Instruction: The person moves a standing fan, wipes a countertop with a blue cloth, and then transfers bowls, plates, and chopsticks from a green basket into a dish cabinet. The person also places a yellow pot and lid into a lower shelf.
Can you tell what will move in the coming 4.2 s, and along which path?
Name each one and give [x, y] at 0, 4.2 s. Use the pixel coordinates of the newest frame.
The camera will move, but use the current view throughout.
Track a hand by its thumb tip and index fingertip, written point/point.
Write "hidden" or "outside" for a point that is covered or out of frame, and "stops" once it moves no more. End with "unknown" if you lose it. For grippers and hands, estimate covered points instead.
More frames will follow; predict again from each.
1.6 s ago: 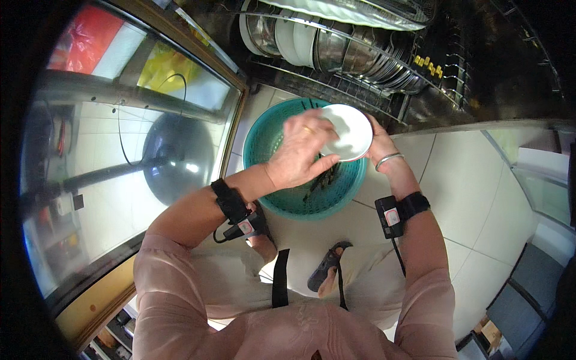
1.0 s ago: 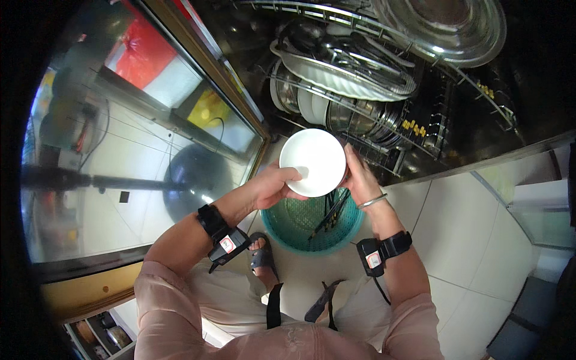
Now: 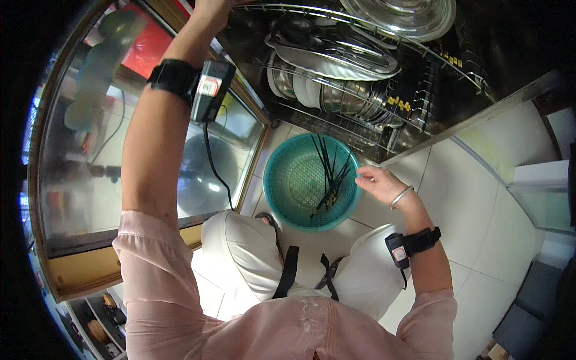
bunch of black chopsticks with gold ends: [330, 180] [320, 158]
right hand: [355, 181]/[358, 173] [313, 162]/[316, 169]

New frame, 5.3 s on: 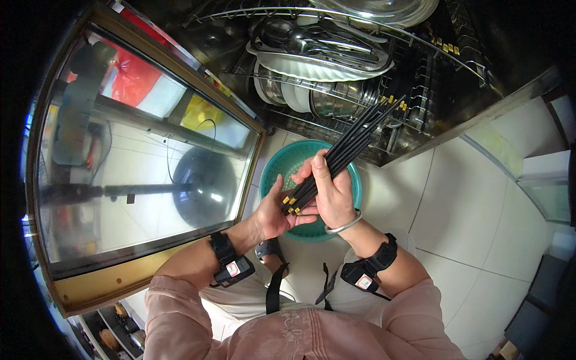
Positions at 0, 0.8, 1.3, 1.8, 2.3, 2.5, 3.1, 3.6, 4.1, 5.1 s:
bunch of black chopsticks with gold ends: [338, 157] [329, 161] [319, 174] [295, 192] [263, 155] [269, 155] [283, 170] [290, 166] [280, 189] [391, 121]
left hand: [278, 174]/[311, 188] [281, 171]/[315, 184] [286, 169]/[316, 183] [292, 147]/[300, 168] [259, 120]/[272, 142] [276, 131]/[285, 156] [281, 131]/[292, 155] [295, 134]/[297, 167] [238, 102]/[262, 102] [252, 140]/[261, 120]
right hand: [318, 158]/[310, 162] [305, 165]/[301, 173] [313, 158]/[309, 174] [291, 187]/[287, 204] [315, 176]/[288, 184] [307, 181]/[284, 188] [288, 210]/[281, 218] [289, 205]/[285, 212] [287, 217]/[292, 232] [378, 110]/[378, 122]

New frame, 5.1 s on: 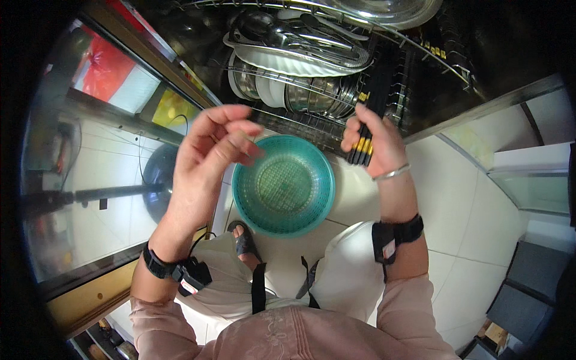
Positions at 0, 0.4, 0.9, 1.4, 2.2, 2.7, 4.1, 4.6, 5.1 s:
bunch of black chopsticks with gold ends: [372, 117] [387, 77] [393, 64] [391, 66] hidden hidden hidden hidden hidden
green plastic basket: [284, 185] [284, 185] [284, 185] [284, 185] [293, 187] [291, 192] outside outside outside
left hand: [237, 136]/[245, 115] [278, 192]/[288, 181] [249, 163]/[258, 156] [248, 162]/[259, 154] [194, 149]/[208, 130] [343, 244]/[340, 225] outside outside outside
right hand: [360, 106]/[358, 117] [374, 77]/[377, 85] [376, 76]/[384, 83] [375, 74]/[389, 71] [329, 189]/[337, 184] [335, 200]/[334, 197] outside outside unknown

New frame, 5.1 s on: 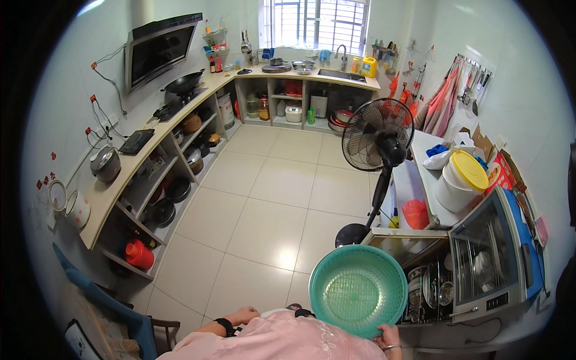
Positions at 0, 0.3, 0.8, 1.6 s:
green plastic basket: [358, 291] [360, 295] [363, 300] [325, 292]
left hand: [260, 315]/[257, 314] [254, 312]/[251, 312] [264, 309]/[262, 310] [238, 342]/[238, 348]
right hand: [380, 326]/[382, 321] [379, 330]/[379, 325] [380, 336]/[381, 332] [363, 315]/[362, 312]

